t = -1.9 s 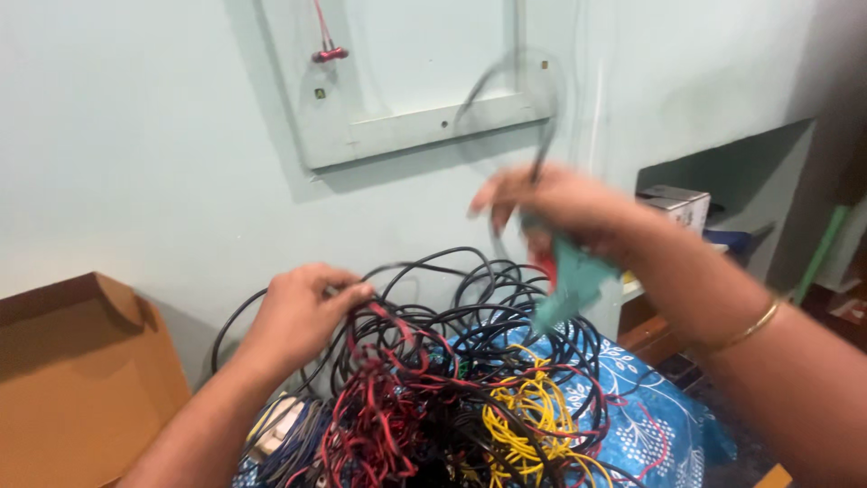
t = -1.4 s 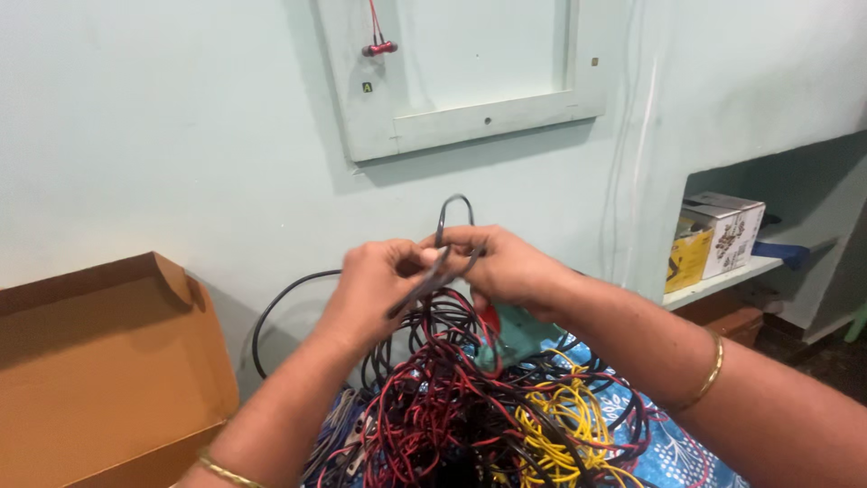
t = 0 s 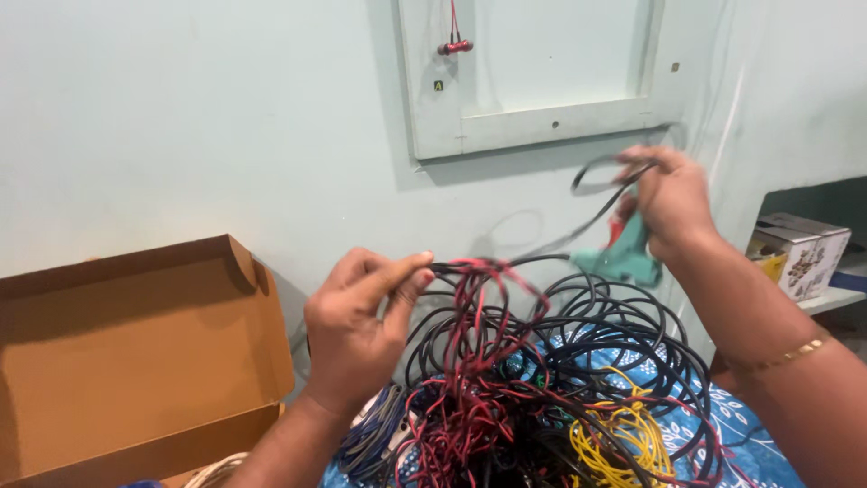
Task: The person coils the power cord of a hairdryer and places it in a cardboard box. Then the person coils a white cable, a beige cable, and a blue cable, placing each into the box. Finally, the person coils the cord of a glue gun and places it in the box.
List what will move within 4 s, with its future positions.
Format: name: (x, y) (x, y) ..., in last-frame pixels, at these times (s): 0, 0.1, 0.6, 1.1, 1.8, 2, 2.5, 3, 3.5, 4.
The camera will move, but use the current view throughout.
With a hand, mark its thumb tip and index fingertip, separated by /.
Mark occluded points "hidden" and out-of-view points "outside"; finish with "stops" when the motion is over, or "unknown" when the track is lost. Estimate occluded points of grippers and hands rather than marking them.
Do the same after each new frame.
teal glue gun with black cord: (626, 255) (617, 308) (582, 360) (580, 313) (719, 242) (695, 332) (704, 368) (618, 354) (456, 340) (398, 311)
tangled red and black wire: (467, 393) (461, 402) (469, 406) (465, 424) (482, 424) stops
left hand: (421, 273)/(422, 252) (410, 262)/(416, 255) (423, 231)/(436, 237) (415, 240)/(424, 252) (472, 351)/(464, 353) (466, 186)/(466, 196) (453, 302)/(438, 319) (449, 297)/(438, 324) (249, 292)/(254, 318) (307, 407)/(302, 419)
right hand: (632, 172)/(616, 159) (583, 211)/(561, 215) (493, 342)/(467, 317) (509, 225)/(516, 233) (727, 96)/(696, 123) (588, 229)/(585, 260) (591, 278)/(591, 299) (487, 273)/(495, 303) (357, 299)/(366, 256) (350, 258)/(338, 208)

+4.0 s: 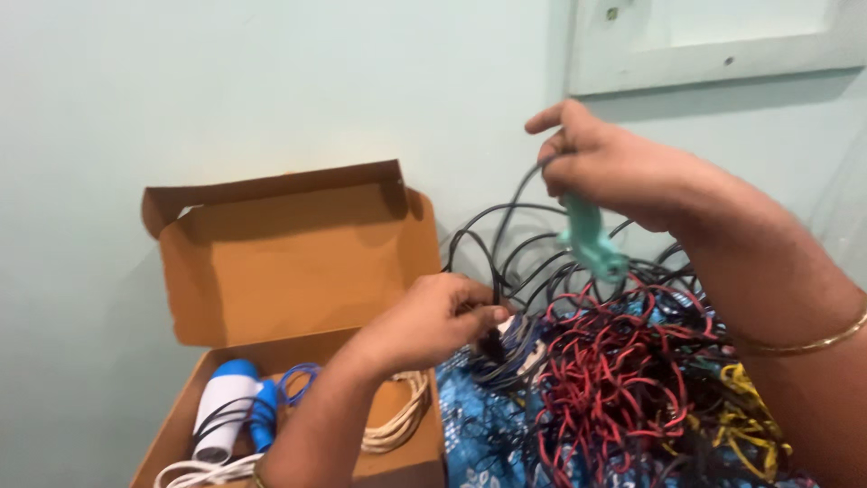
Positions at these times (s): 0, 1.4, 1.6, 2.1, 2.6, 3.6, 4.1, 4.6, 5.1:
teal glue gun with black cord: (588, 237) (456, 281) (482, 256) (434, 238) (463, 246) (421, 232) (497, 308) (428, 258) (481, 278)
left hand: (505, 309)/(492, 320) (436, 278)/(454, 290) (468, 272)/(478, 262) (424, 256)/(410, 240) (447, 278)/(461, 268) (409, 264)/(414, 260) (465, 329)/(473, 322) (419, 288)/(411, 281) (450, 305)/(469, 302)
right hand: (551, 181)/(534, 134) (551, 220)/(534, 211) (487, 249)/(472, 223) (444, 306)/(452, 270) (541, 279)/(492, 249) (462, 343)/(474, 350) (524, 184)/(522, 184) (475, 341)/(465, 325) (490, 251)/(472, 258)

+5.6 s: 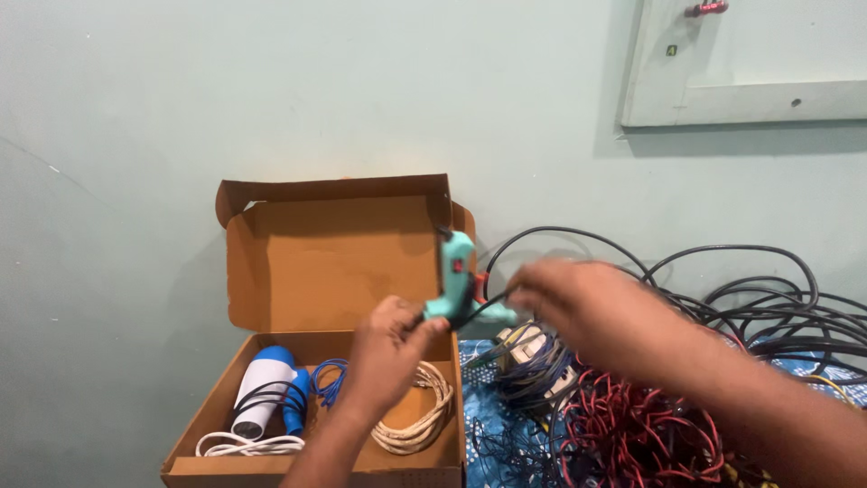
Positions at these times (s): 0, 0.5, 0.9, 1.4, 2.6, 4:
teal glue gun with black cord: (461, 296) (485, 277) (460, 287) (489, 350) (477, 390) (499, 396)
left hand: (441, 323)/(431, 326) (462, 305)/(477, 302) (440, 320)/(436, 308) (458, 357)/(488, 348) (454, 321)/(502, 357) (479, 332)/(498, 348)
right hand: (515, 300)/(508, 290) (496, 331)/(496, 341) (519, 314)/(521, 306) (510, 290)/(507, 327) (526, 341)/(527, 321) (504, 294)/(517, 296)

